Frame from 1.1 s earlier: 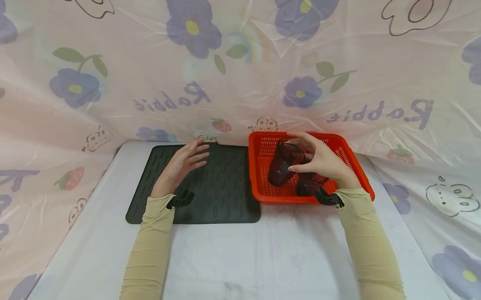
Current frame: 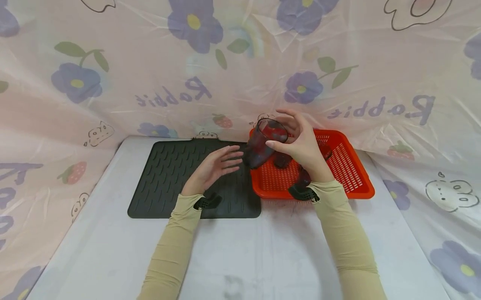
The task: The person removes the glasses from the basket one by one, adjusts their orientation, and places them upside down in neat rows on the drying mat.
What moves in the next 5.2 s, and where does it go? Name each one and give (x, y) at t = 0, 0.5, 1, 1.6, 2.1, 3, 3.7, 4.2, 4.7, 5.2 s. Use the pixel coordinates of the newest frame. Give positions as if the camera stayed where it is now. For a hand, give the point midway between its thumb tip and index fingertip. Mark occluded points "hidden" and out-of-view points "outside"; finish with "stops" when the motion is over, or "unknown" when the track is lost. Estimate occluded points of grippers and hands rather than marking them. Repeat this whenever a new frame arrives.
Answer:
dark tinted drinking glass: (265, 143) (257, 139) (256, 141) (248, 143) (242, 145) (231, 146) (224, 151) (213, 153) (196, 158) (177, 166)
left hand: (236, 148) (243, 151) (244, 149) (232, 146) (226, 144) (212, 138) (207, 140) (197, 144) (180, 147) (162, 156)
right hand: (275, 125) (270, 122) (267, 125) (263, 132) (260, 140) (250, 148) (250, 155) (263, 156) (298, 150) (327, 151)

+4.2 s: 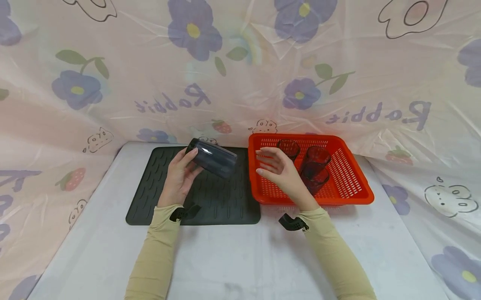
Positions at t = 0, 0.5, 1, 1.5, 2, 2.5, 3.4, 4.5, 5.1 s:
dark tinted drinking glass: (213, 158) (196, 163) (176, 171) (158, 174) (149, 174) (146, 172) (149, 166) stops
dark tinted drinking glass: (315, 181) (315, 181) (315, 181) (315, 181) (315, 181) (315, 181) (309, 172) stops
left hand: (196, 149) (179, 152) (161, 161) (144, 164) (136, 165) (135, 162) (140, 156) (147, 157) (147, 157)
right hand: (262, 160) (297, 155) (325, 156) (336, 161) (337, 164) (335, 165) (324, 172) (319, 174) (320, 175)

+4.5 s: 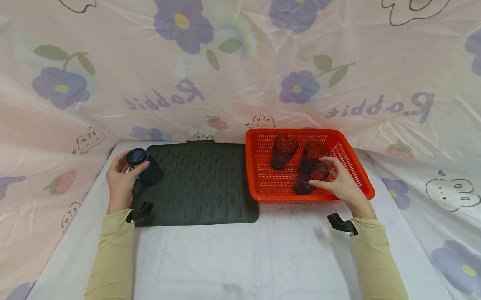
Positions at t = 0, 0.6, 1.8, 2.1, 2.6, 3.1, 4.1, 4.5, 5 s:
dark tinted drinking glass: (310, 177) (311, 177) (308, 178) (304, 178) (294, 175) (287, 169) (267, 153) (258, 151) (251, 153)
left hand: (139, 157) (139, 157) (137, 156) (138, 156) (137, 156) (134, 156) (127, 155) (130, 158) (153, 154)
right hand: (318, 171) (319, 172) (313, 173) (310, 173) (299, 169) (292, 160) (276, 144) (270, 140) (264, 142)

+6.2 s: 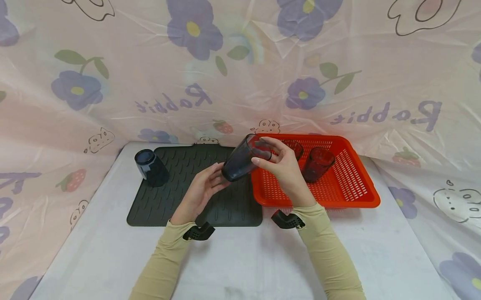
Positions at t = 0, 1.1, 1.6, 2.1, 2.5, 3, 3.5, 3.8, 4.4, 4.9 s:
dark tinted drinking glass: (245, 158) (235, 160) (229, 164) (230, 166) (225, 162) (213, 161) (195, 166) (187, 167) (180, 171) (177, 169)
left hand: (223, 166) (220, 161) (214, 157) (215, 155) (209, 152) (196, 153) (176, 158) (169, 160) (163, 164) (160, 161)
right hand: (259, 147) (255, 157) (250, 167) (252, 172) (261, 174) (281, 170) (304, 163) (313, 160) (330, 158) (341, 157)

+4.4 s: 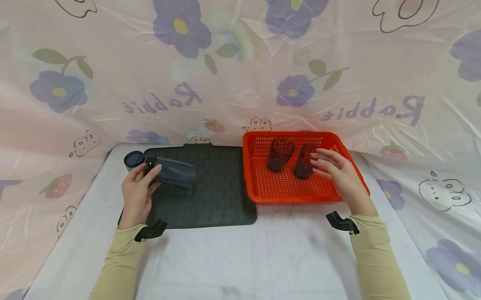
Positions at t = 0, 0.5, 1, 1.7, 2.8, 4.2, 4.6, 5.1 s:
left hand: (154, 165) (151, 162) (151, 160) (158, 158) (167, 154) stops
right hand: (321, 154) (331, 153) (337, 150) (335, 150) (324, 150) (316, 150) stops

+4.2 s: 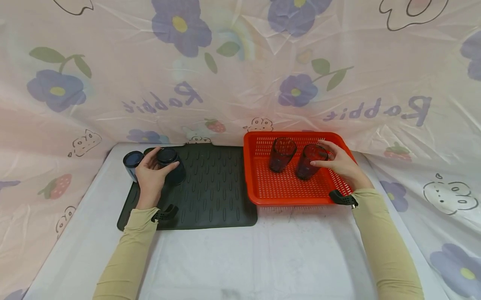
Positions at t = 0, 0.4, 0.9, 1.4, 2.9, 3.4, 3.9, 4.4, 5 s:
dark tinted drinking glass: (311, 162) (311, 161) (312, 161) (311, 162) (313, 166) (314, 163) (309, 162) (302, 159) (291, 157)
right hand: (318, 151) (318, 151) (317, 153) (316, 154) (318, 158) (320, 154) (315, 154) (309, 150) (298, 147)

